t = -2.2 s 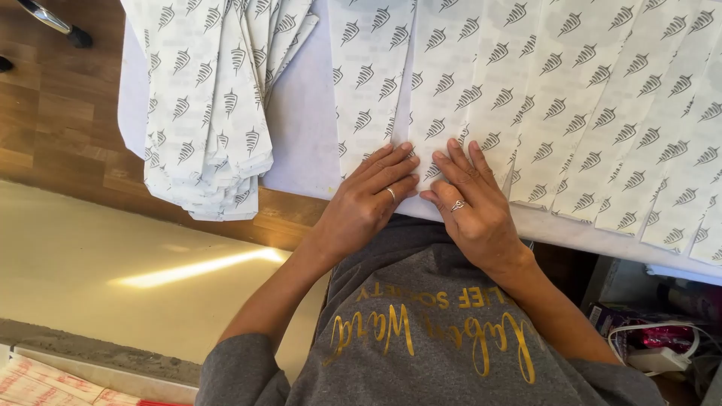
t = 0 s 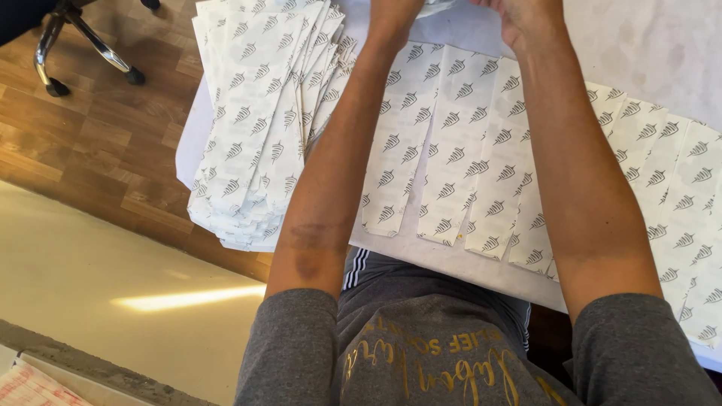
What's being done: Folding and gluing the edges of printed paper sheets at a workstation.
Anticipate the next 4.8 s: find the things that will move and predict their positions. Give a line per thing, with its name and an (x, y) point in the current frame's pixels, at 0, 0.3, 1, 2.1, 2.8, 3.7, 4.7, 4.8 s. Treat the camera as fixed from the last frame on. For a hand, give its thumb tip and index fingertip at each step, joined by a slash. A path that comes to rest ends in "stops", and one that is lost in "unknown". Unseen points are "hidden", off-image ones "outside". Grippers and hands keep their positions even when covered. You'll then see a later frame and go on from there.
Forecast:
white leaf-printed paper sheet: (246, 104) (246, 104) (246, 104) (246, 104) (244, 119) (379, 128) (360, 139) (359, 141)

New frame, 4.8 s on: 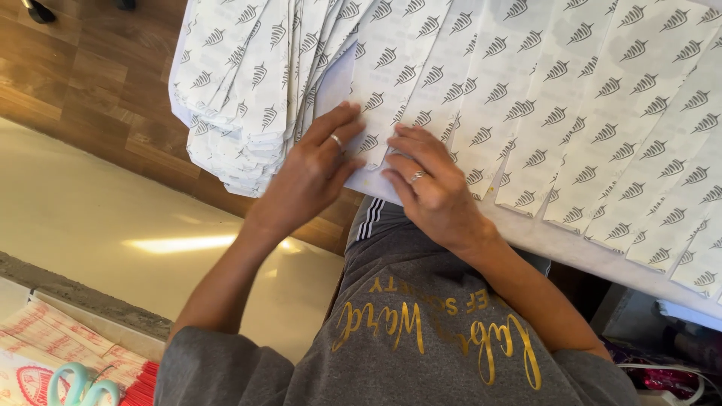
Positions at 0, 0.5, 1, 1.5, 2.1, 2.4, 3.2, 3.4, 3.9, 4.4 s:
white leaf-printed paper sheet: (393, 62) (390, 65) (390, 65) (390, 67) (388, 67) (389, 62) (390, 30) (389, 27) (383, 49) (383, 49)
left hand: (366, 160)/(365, 125) (354, 161)/(356, 151) (363, 184)/(361, 163) (361, 167)/(363, 155) (361, 159)/(356, 157) (359, 149)/(355, 152) (382, 148)/(378, 141) (376, 149)/(379, 140) (377, 153)/(382, 141) (534, 167)/(555, 166)
right hand: (382, 170)/(384, 159) (364, 169)/(371, 159) (369, 174)/(374, 161) (371, 168)/(374, 156) (373, 165)/(376, 163) (372, 158)/(380, 160) (375, 158)/(386, 158) (389, 156)/(389, 166) (398, 168)/(395, 173) outside

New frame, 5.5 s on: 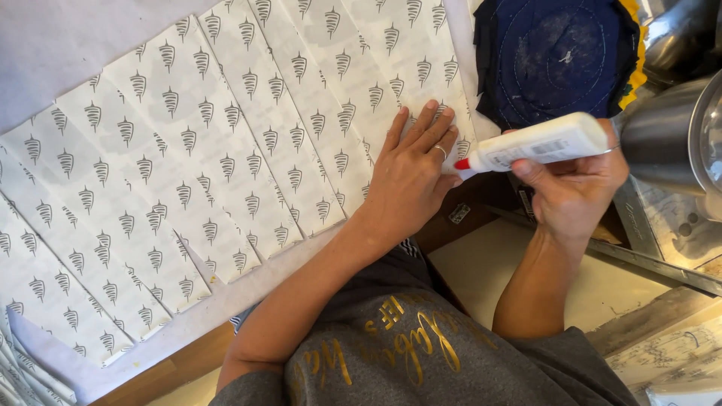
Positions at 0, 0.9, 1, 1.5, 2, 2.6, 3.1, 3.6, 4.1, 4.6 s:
white glue bottle with red tip: (536, 143) (553, 143) (541, 147) (541, 148) (571, 148) (565, 145) (577, 141) (508, 163) (494, 163) (462, 177)
left hand: (455, 178)/(454, 129) (459, 173)/(455, 131) (461, 174)/(455, 129) (460, 178)/(453, 130) (456, 169)/(453, 131) (426, 155)/(453, 128) (425, 146)/(449, 127) (405, 198)/(400, 167) (410, 202)/(401, 165) (378, 178)/(401, 166)
right hand: (519, 161)/(567, 132) (535, 155)/(584, 140) (519, 162)/(565, 142) (520, 163)/(565, 144) (554, 159)/(601, 139) (543, 158)/(586, 142) (562, 153)/(592, 139) (491, 182)/(528, 156) (473, 183)/(506, 160) (446, 197)/(472, 167)

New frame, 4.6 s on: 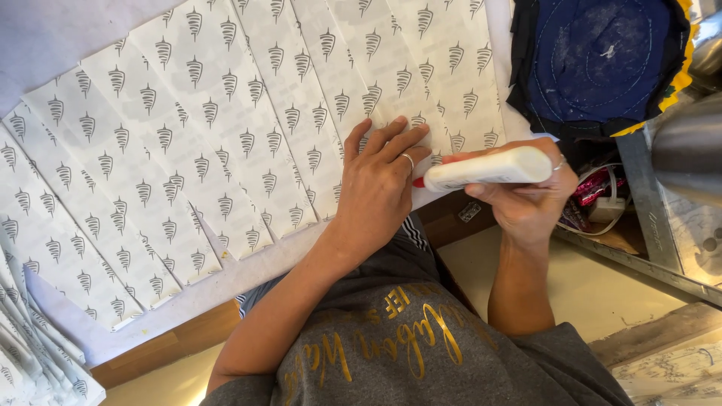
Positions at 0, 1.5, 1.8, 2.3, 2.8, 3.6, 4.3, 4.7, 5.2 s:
white glue bottle with red tip: (487, 168) (433, 184) (460, 170) (446, 182) (454, 175) (435, 175) (402, 190) (370, 203) (420, 188)
left hand: (400, 163)/(425, 152) (378, 210)/(364, 182) (379, 204)/(363, 183) (364, 192)/(367, 184) (350, 191)/(364, 182) (316, 207)/(313, 207) (328, 222)/(316, 206) (314, 211)/(316, 205) (280, 215)/(282, 209)
right hand: (470, 186)/(501, 157) (417, 207)/(437, 171) (443, 190)/(471, 161) (426, 201)/(447, 171) (439, 194)/(470, 164) (427, 196)/(456, 156) (388, 206)/(403, 175) (357, 220)/(370, 190) (408, 205)/(438, 170)

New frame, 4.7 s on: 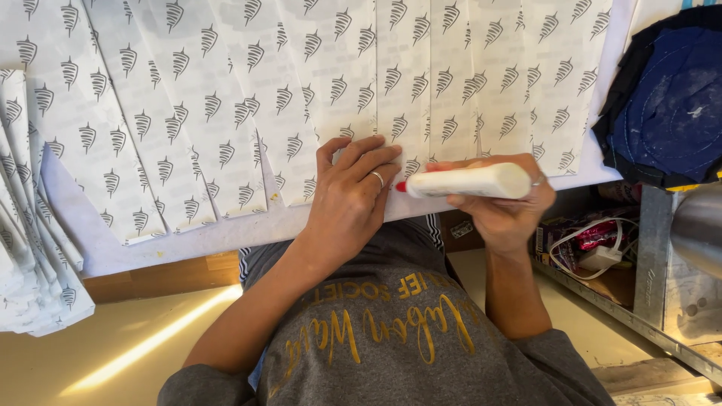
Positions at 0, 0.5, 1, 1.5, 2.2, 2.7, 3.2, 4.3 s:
white glue bottle with red tip: (467, 182) (517, 182) (419, 180) (432, 176) (438, 172) (365, 182) (339, 188) (345, 185)
left hand: (392, 176)/(397, 170) (368, 170)/(376, 163) (345, 204)/(344, 179) (346, 197)/(343, 178) (327, 183)/(344, 180) (293, 202)/(289, 190) (290, 214)/(283, 187) (212, 195)/(224, 194)
right hand: (445, 196)/(473, 169) (503, 195)/(537, 170) (397, 201)/(421, 170) (413, 194)/(439, 164) (420, 188)/(450, 161) (349, 203)/(368, 171) (324, 209)/(342, 175) (330, 204)/(354, 171)

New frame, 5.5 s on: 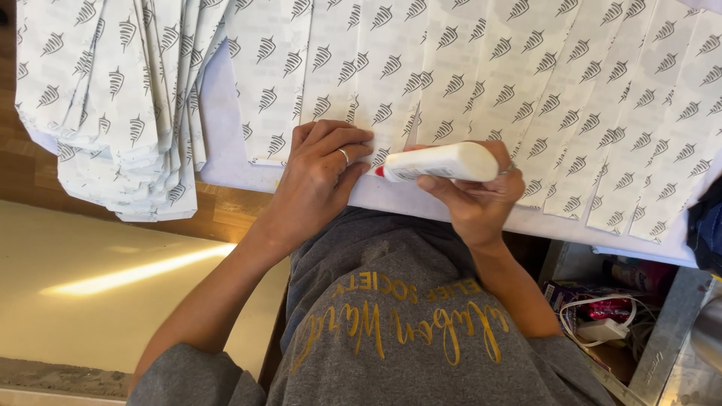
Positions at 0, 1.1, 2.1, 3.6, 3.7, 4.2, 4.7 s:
white glue bottle with red tip: (438, 164) (371, 148) (350, 145) (368, 146) (345, 143) (393, 135) (292, 131)
left hand: (367, 161)/(372, 153) (308, 179)/(307, 147) (292, 148)/(305, 147) (288, 146)/(304, 143) (286, 145)/(304, 144) (247, 138)/(260, 135) (249, 175)/(244, 141)
right hand: (425, 178)/(454, 158) (363, 166)/(386, 142) (346, 163)/(368, 138) (359, 164)/(386, 136) (343, 162)/(367, 135) (379, 156)/(411, 124) (283, 153)/(300, 122)

